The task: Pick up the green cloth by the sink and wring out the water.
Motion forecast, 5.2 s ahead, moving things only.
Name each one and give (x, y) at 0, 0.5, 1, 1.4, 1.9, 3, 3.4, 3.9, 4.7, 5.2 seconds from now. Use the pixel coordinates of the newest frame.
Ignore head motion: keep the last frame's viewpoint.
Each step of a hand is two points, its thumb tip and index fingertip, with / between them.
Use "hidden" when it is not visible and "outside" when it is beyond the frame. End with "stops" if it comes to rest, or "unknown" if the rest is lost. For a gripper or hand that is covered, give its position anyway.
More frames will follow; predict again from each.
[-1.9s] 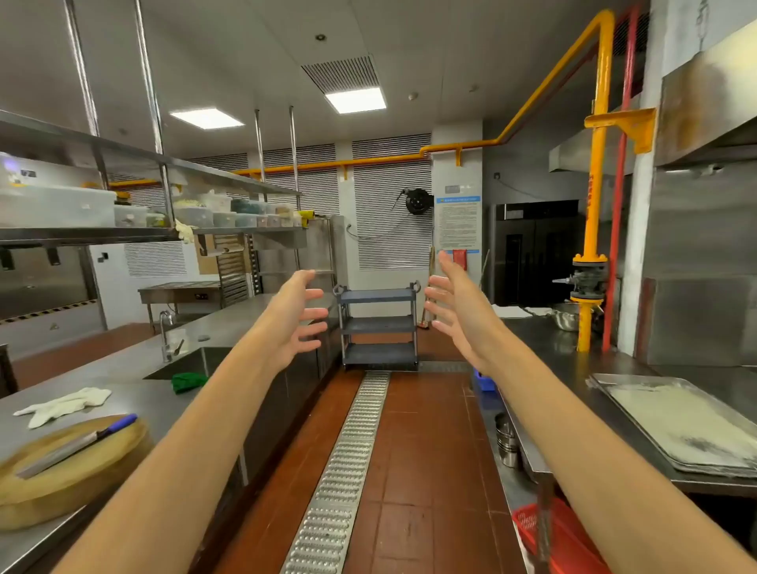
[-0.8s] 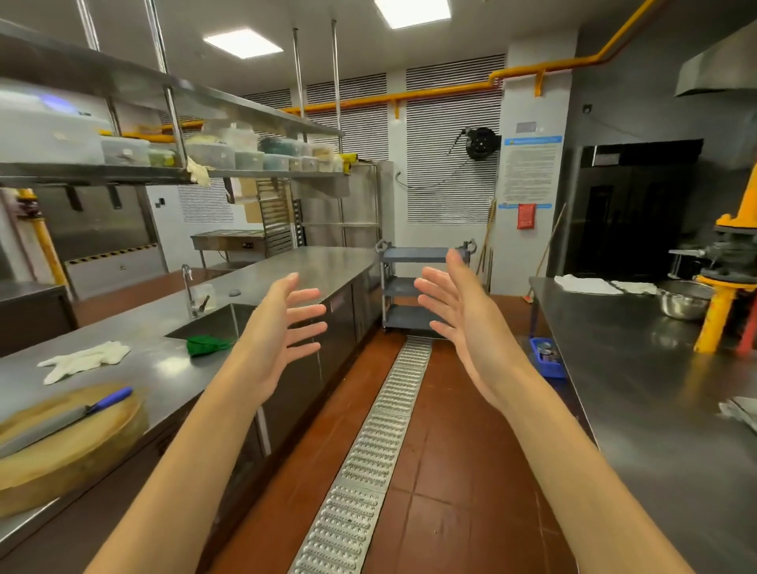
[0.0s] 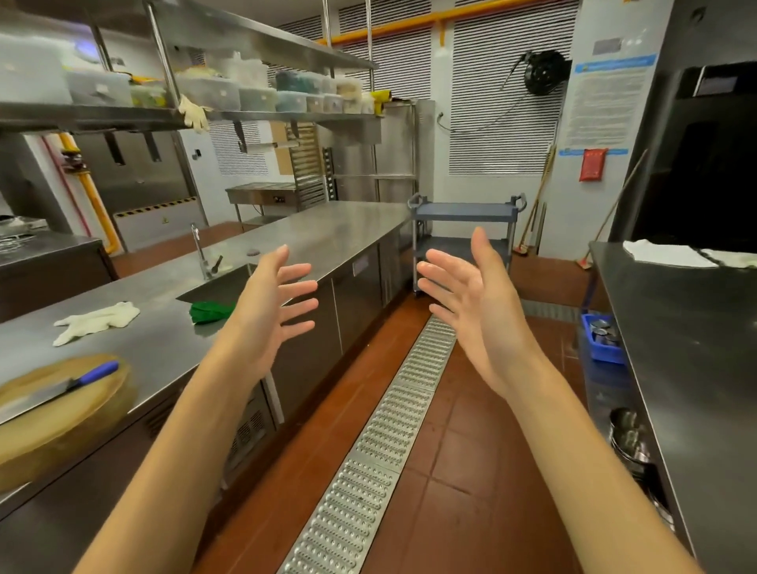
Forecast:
green cloth: (209, 312) (209, 312) (209, 312) (209, 312) (209, 312) (209, 312) (209, 312) (209, 312) (208, 306) (218, 275)
left hand: (284, 249)/(314, 266) (306, 209)/(330, 229) (271, 222)/(289, 238) (261, 209)/(274, 222) (226, 211)/(240, 221) (162, 234)/(180, 242) (179, 253)/(191, 262) (193, 278)/(207, 285) (203, 301)/(196, 300) (224, 283)/(213, 279)
right hand: (471, 236)/(425, 249) (431, 192)/(401, 205) (369, 202)/(352, 214) (337, 200)/(325, 208) (304, 197)/(288, 210) (215, 212)/(205, 226) (208, 235)/(202, 248) (211, 265)/(208, 279) (221, 297)/(224, 299) (217, 249)/(215, 253)

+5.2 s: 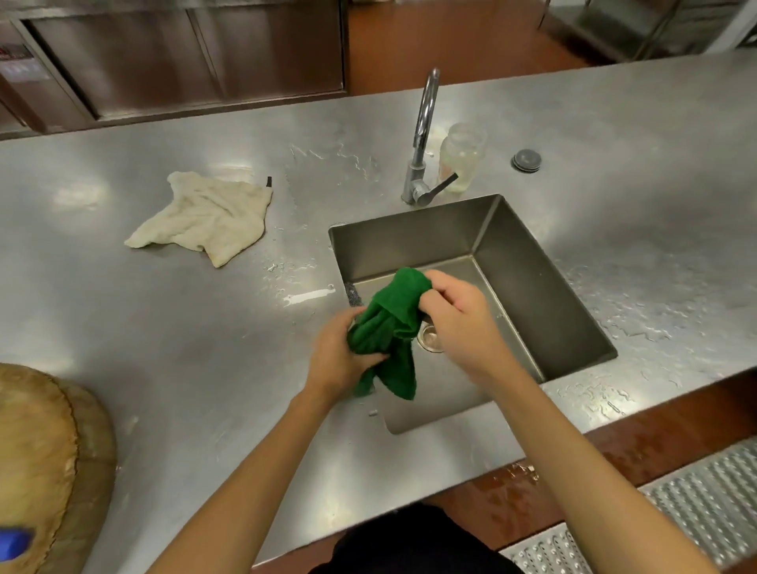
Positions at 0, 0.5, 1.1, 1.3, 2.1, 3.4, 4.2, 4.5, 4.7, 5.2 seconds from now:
green cloth: (389, 328) (455, 322) (509, 301) (517, 278) (494, 272) (473, 233) (486, 235) (492, 223) (499, 208) (509, 211)
left hand: (391, 357)/(376, 317) (449, 307)/(468, 274) (531, 349)/(501, 268) (542, 319)/(524, 260) (516, 294)/(514, 274) (482, 216)/(470, 198) (508, 186)/(510, 211) (535, 194)/(490, 198) (534, 193)/(505, 169) (534, 190)/(532, 160)
right hand: (419, 298)/(405, 304) (460, 361)/(499, 282) (498, 301)/(508, 275) (513, 270)/(509, 254) (518, 255)/(506, 231) (500, 265)/(519, 254) (518, 245)/(529, 193) (516, 231)/(530, 213) (505, 228)/(521, 226) (517, 250)/(524, 238)

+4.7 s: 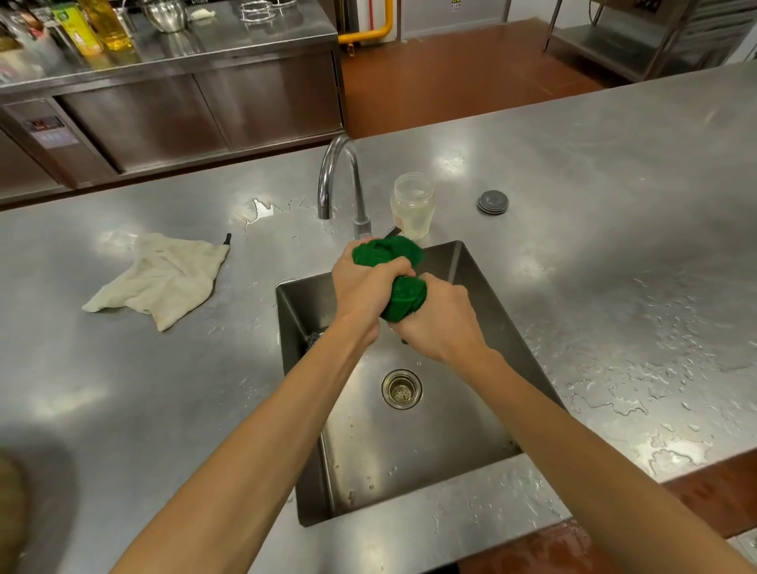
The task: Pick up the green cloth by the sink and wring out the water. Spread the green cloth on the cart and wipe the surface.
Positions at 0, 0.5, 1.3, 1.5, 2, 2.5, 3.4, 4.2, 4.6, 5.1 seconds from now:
green cloth: (397, 282) (399, 287) (424, 291) (426, 298) (433, 301) (503, 369) outside hidden hidden hidden
left hand: (413, 274)/(389, 246) (410, 272)/(399, 243) (436, 276)/(427, 251) (439, 267)/(437, 251) (409, 281)/(424, 255) (503, 421)/(512, 355) outside unknown
right hand: (388, 311)/(410, 306) (390, 340)/(400, 326) (413, 340)/(413, 328) (400, 337)/(394, 330) (418, 349)/(442, 314) (482, 391)/(536, 350) outside unknown

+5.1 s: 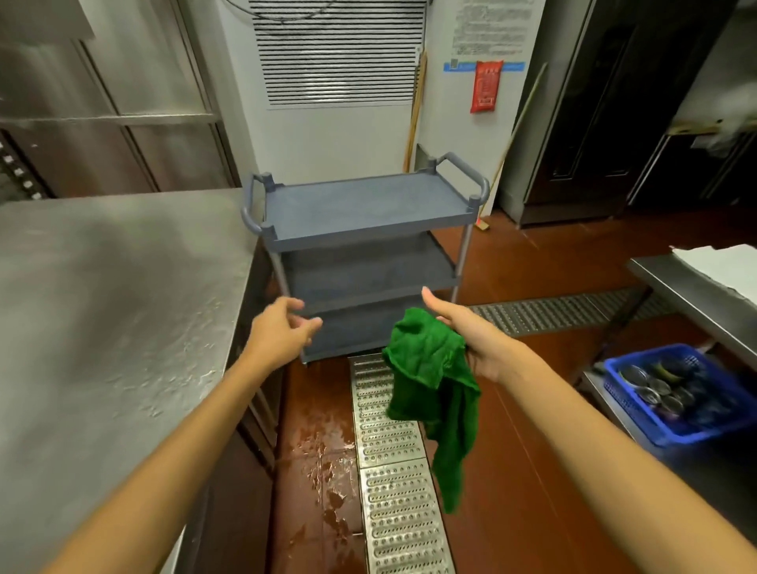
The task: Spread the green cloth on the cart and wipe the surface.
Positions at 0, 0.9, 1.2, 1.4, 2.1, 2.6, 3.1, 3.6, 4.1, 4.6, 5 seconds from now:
green cloth: (434, 381) (368, 275) (369, 239) (361, 223) (340, 202) (321, 171) (312, 164) (302, 113) (312, 185) (313, 187) (314, 194)
left hand: (320, 319)/(304, 309) (374, 262)/(369, 257) (369, 213)/(369, 213) (359, 196)/(359, 202) (312, 180)/(317, 194) (276, 152)/(274, 157) (272, 146)/(268, 125) (264, 104)/(263, 100) (287, 203)/(287, 202) (288, 208)/(286, 209) (287, 216)/(286, 219)
right hand: (416, 295)/(403, 337) (384, 217)/(368, 243) (401, 219)/(389, 231) (400, 209)/(393, 228) (379, 172)/(379, 172) (357, 136)/(359, 137) (341, 131)/(349, 131) (332, 98)/(338, 98) (344, 197)/(344, 197) (348, 202)/(348, 204) (351, 212)/(351, 214)

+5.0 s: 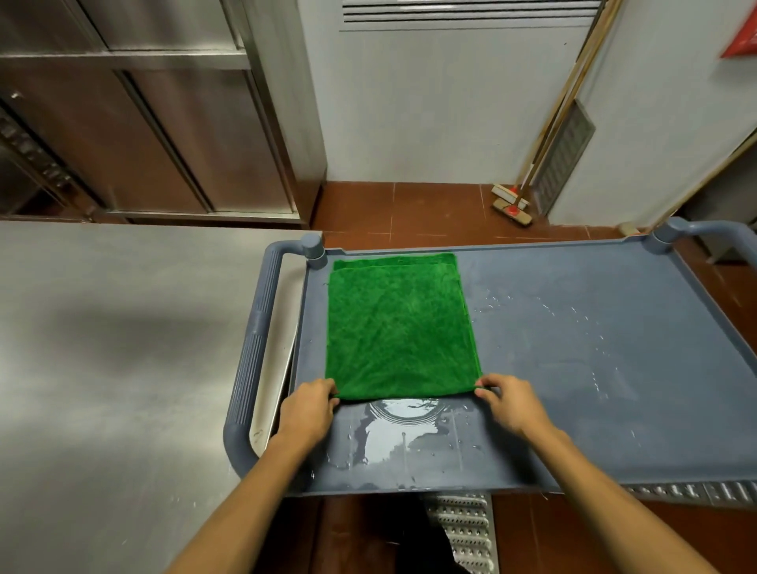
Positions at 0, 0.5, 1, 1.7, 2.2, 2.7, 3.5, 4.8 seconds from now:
green cloth: (400, 327) (399, 362) (396, 404) (394, 470) (398, 509) (397, 447) (394, 417) (406, 480)
left hand: (335, 395)/(333, 393) (329, 438)/(328, 436) (314, 478)/(318, 477) (295, 534)/(294, 531) (289, 554)/(282, 556) (301, 396)/(306, 392) (356, 462)/(359, 444) (337, 474)/(334, 470)
right hand: (479, 393)/(479, 392) (481, 436)/(481, 432) (488, 477)/(487, 472) (508, 535)/(512, 544) (517, 556)/(518, 568) (494, 396)/(493, 403) (441, 459)/(429, 439) (490, 503)/(455, 472)

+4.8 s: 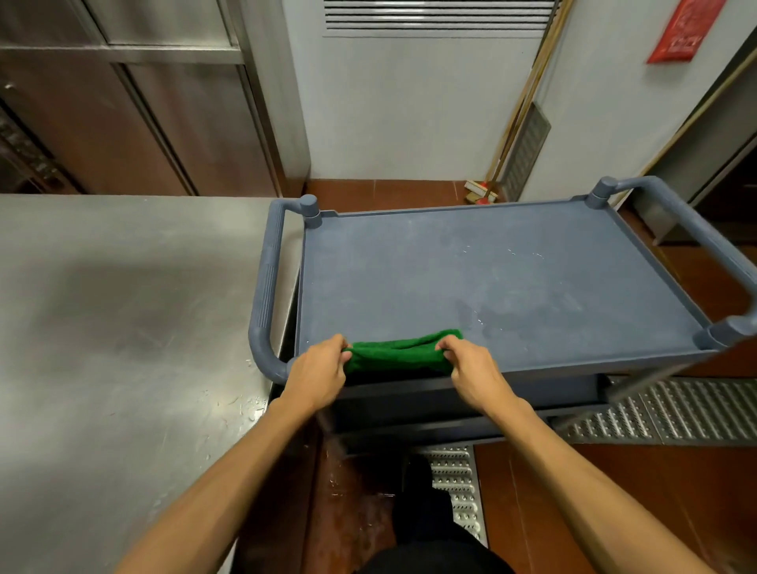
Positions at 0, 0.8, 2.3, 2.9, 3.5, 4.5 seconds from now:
green cloth: (400, 354) (435, 293) (480, 219) (482, 234) (486, 273) (474, 337)
left hand: (345, 348)/(342, 350) (390, 252)/(389, 255) (445, 249)/(448, 233) (437, 265)/(450, 243) (438, 301)/(449, 280) (413, 377)/(432, 352)
right hand: (466, 367)/(438, 350) (486, 292)/(494, 287) (523, 239)/(510, 224) (526, 257)/(514, 244) (533, 301)/(521, 286) (524, 364)/(514, 348)

